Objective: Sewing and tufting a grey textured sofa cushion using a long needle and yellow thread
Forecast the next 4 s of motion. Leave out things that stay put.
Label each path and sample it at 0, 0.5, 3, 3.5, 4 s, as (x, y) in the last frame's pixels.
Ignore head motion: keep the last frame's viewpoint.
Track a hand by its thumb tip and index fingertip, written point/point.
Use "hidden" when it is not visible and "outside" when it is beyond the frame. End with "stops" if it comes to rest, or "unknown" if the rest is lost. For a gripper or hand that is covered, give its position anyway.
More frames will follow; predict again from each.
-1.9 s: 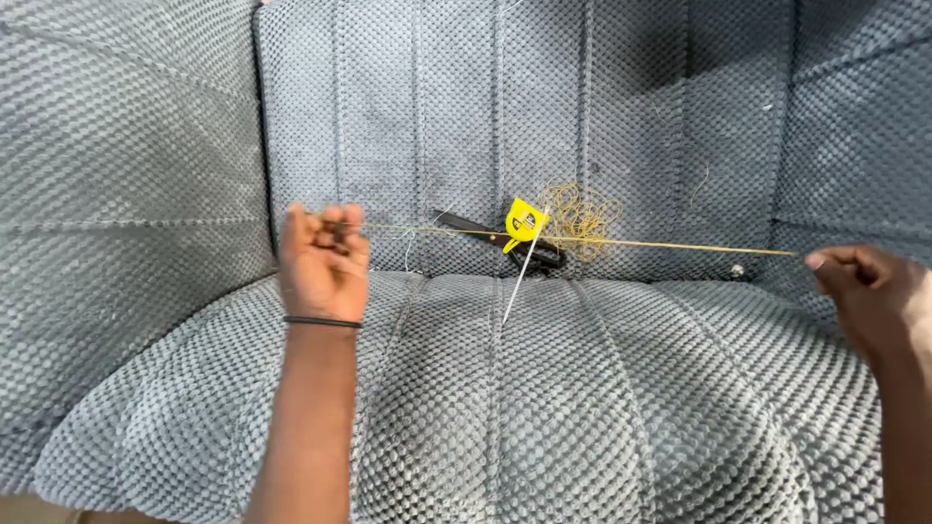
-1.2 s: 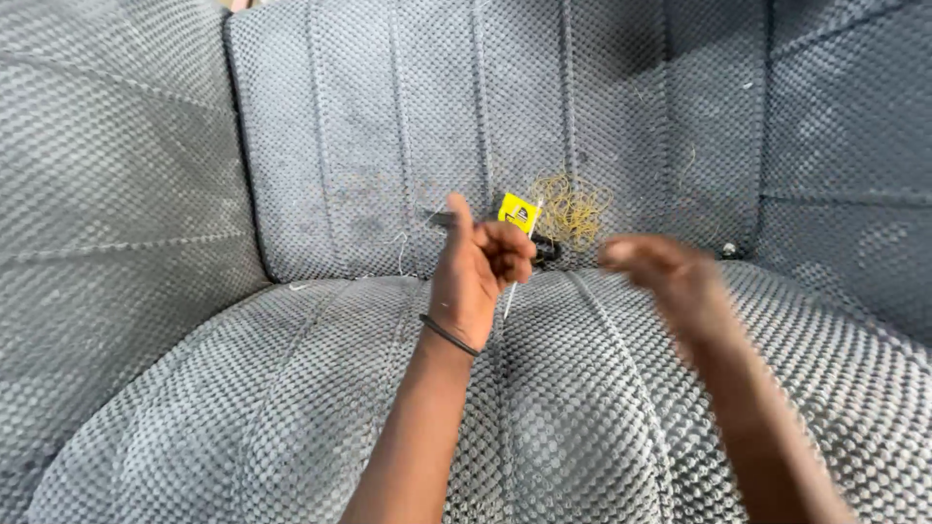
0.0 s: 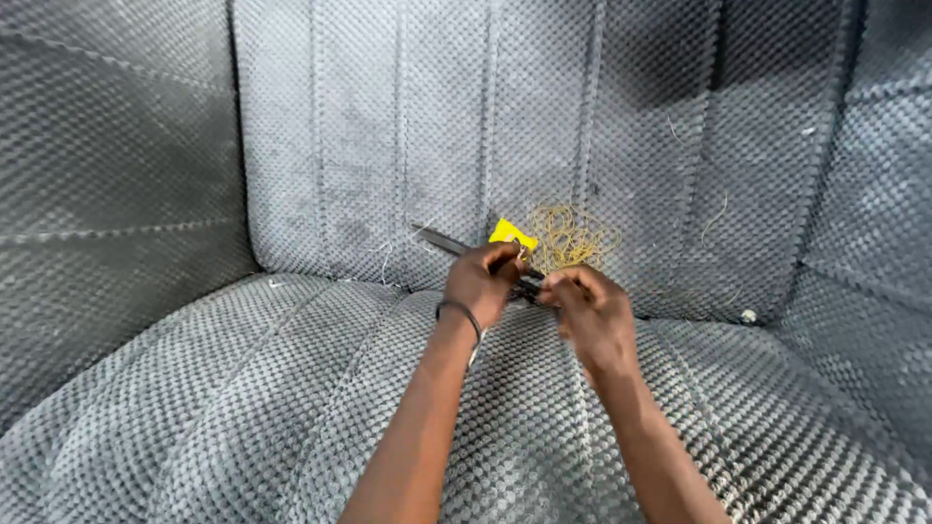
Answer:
long metal needle: (495, 309) (496, 309) hidden hidden outside
yellow thread strand: (543, 284) (517, 263) hidden hidden hidden
right hand: (552, 281)/(543, 287) (525, 260)/(518, 262) (498, 369)/(500, 358) (491, 361)/(490, 364) (477, 368)/(476, 372)

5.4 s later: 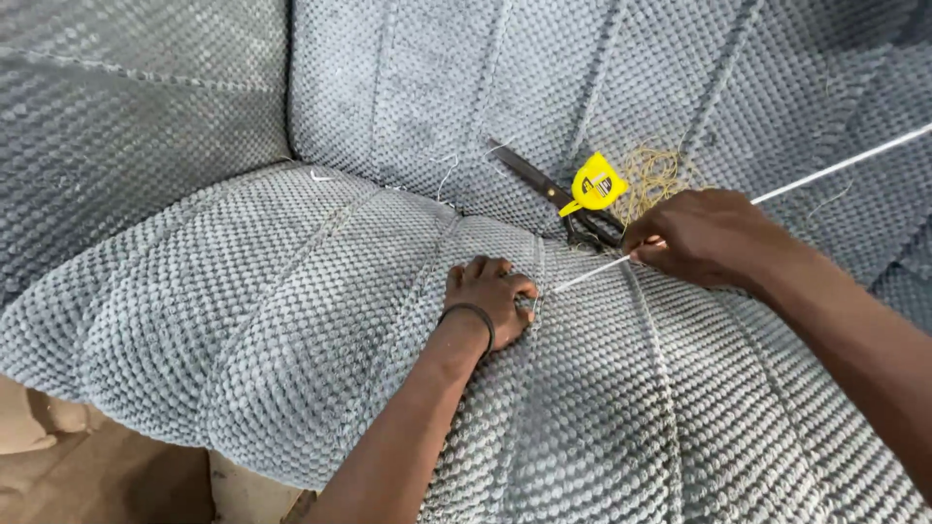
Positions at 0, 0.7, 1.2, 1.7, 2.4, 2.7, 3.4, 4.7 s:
long metal needle: (746, 205) (632, 222) (611, 224) (567, 271) (574, 262) (574, 262) (574, 262) (576, 254)
yellow thread strand: hidden hidden hidden hidden hidden hidden (663, 304) (637, 254)
left hand: (531, 313)/(534, 298) (538, 311)/(526, 279) (542, 311)/(516, 264) (539, 307)/(522, 268) (551, 269)/(521, 236) (540, 237)/(527, 215) (654, 305)/(647, 302) (597, 251)/(583, 231)
right hand: (635, 256)/(626, 250) (563, 281)/(562, 282) (579, 255)/(587, 250) (547, 289)/(550, 295) (610, 262)/(600, 256) (609, 256)/(613, 251) (675, 312)/(668, 301) (647, 249)/(646, 238)

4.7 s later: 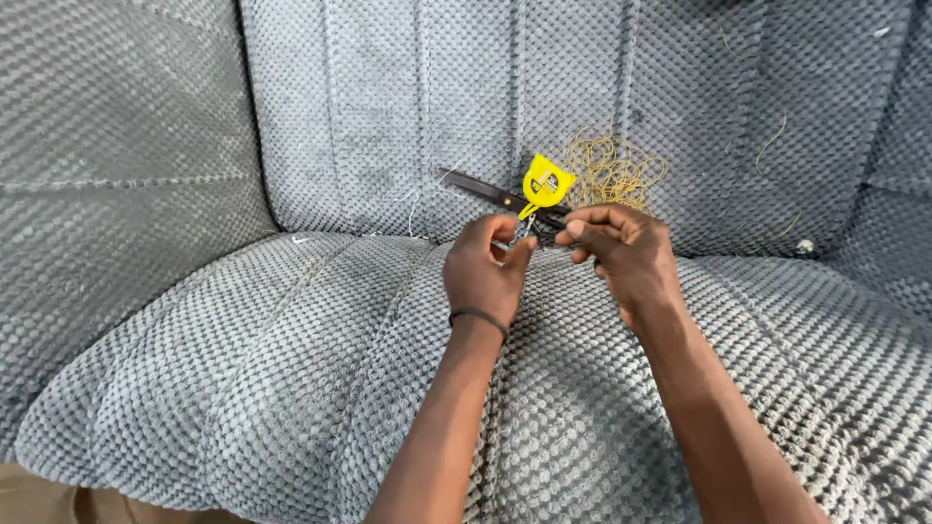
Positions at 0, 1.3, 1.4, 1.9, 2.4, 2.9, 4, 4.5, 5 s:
yellow thread strand: (562, 233) (525, 224) (527, 226) (525, 219) (521, 216) (520, 215) hidden hidden hidden
left hand: (534, 243)/(514, 227) (519, 221)/(521, 205) (518, 220)/(521, 203) (522, 216)/(526, 203) (515, 211)/(521, 204) (518, 209)/(522, 201) unknown
right hand: (567, 226)/(568, 217) (535, 219)/(533, 214) (535, 219)/(533, 215) (529, 220)/(531, 214) (518, 216)/(530, 200) (520, 213)/(530, 188) (507, 298)/(510, 297) (524, 278)/(521, 276) (536, 320)/(536, 281)

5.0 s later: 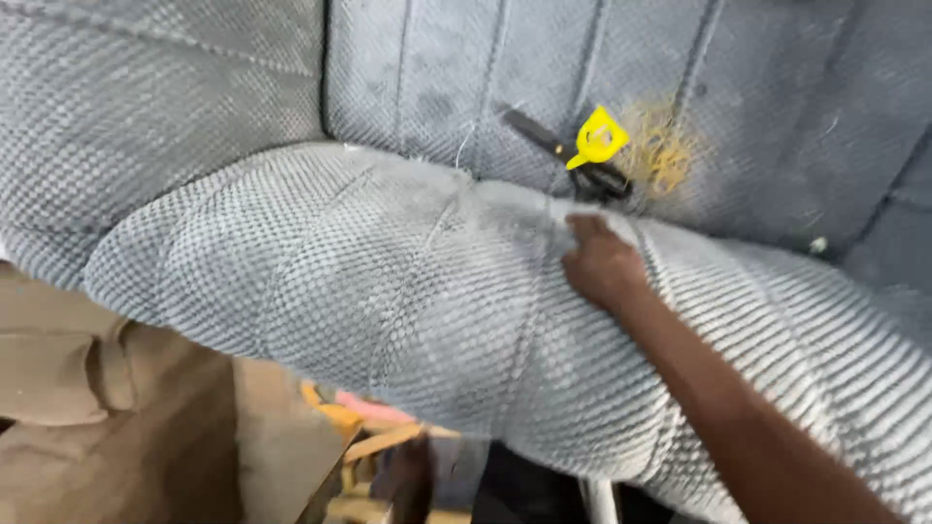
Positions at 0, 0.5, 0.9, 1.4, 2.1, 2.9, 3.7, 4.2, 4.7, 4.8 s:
long metal needle: hidden (376, 422) (452, 405) (622, 434) (864, 278) (897, 206) (864, 202) stops
right hand: (563, 255)/(568, 224) (571, 252)/(577, 224) (551, 359)/(549, 323) (648, 398)/(621, 381) (767, 305)/(752, 283) (761, 228)/(745, 238) (747, 210)/(731, 220) (755, 212)/(743, 232) (775, 219)/(770, 240) (770, 218)/(766, 241)

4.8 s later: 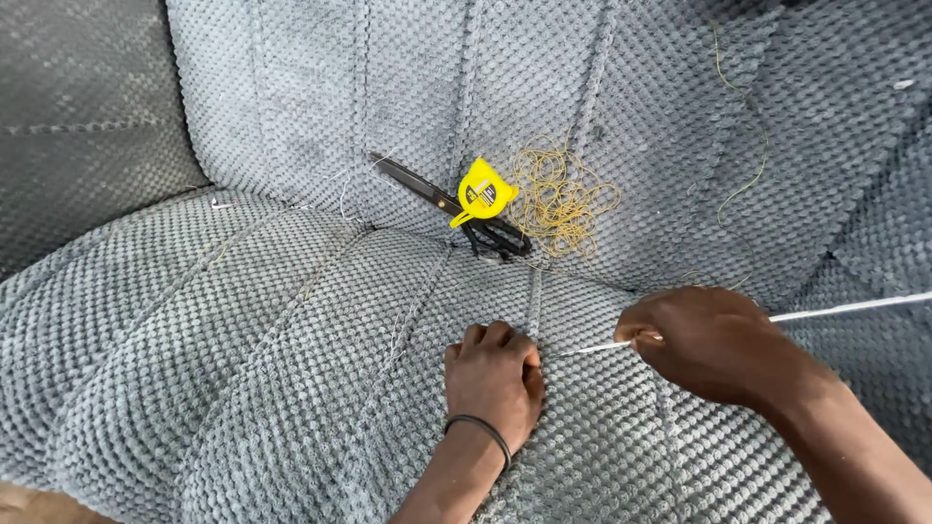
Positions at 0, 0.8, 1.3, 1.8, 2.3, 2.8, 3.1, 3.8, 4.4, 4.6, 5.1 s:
long metal needle: (750, 322) (749, 316) (710, 264) (651, 294) (610, 314) stops
yellow thread strand: (753, 178) (753, 178) (753, 178) (753, 178) (741, 187) (734, 194) (674, 324) (630, 364) (681, 350) (706, 360) (759, 362)
left hand: (535, 375)/(532, 370) (518, 361)/(523, 367) (518, 377)/(523, 359) (525, 370)/(519, 347) (522, 338)/(517, 327) (551, 326)/(561, 311) (644, 375)/(651, 362) (572, 389)/(609, 399) (624, 448)/(615, 450) (616, 446)/(599, 476) (624, 438)/(626, 424)
right hand: (639, 335)/(640, 356) (610, 341)/(594, 347) (577, 355)/(572, 387) (585, 344)/(584, 351) (826, 152)/(813, 132) (715, 237)/(707, 239) (675, 347)/(669, 336) (632, 431)/(611, 401) (706, 359)/(673, 319) (748, 378)/(734, 346) (803, 367)/(799, 329)

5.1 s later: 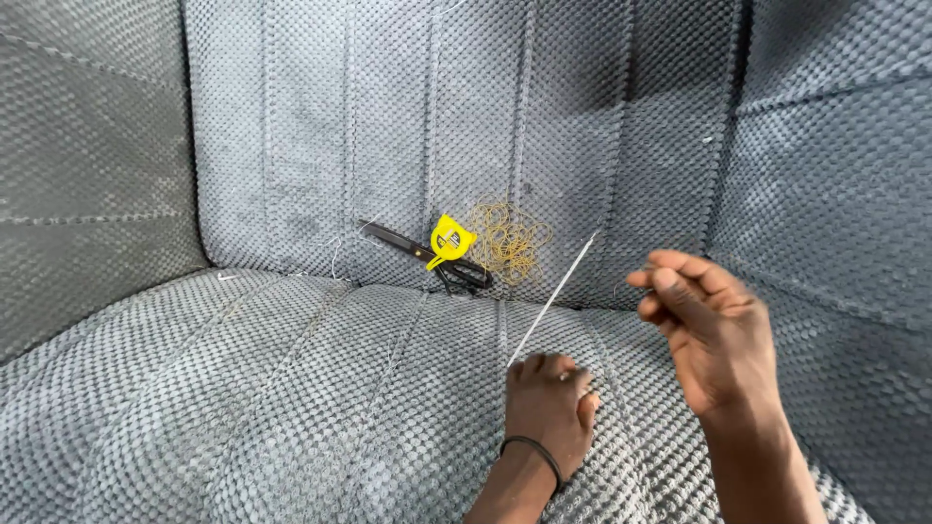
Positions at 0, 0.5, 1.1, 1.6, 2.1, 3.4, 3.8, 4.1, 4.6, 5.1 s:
long metal needle: (552, 298) (548, 284) (550, 286) (551, 287) (553, 289) (507, 359) (446, 402) (379, 450) outside (615, 317)
yellow thread strand: (645, 291) (626, 253) (596, 237) (593, 236) (594, 231) hidden hidden (571, 318) hidden hidden
left hand: (585, 393)/(585, 384) (589, 250)/(578, 231) (584, 242)/(586, 234) (588, 239)/(591, 223) (589, 231)/(595, 216) unknown
right hand: (659, 276)/(655, 260) (633, 257)/(638, 243) (608, 236)/(624, 221) (602, 230)/(616, 217) (598, 228)/(611, 214) (520, 350)/(515, 354) (507, 356)/(507, 358) (525, 361)/(531, 363) (571, 338)/(574, 310) (614, 296)/(577, 333)

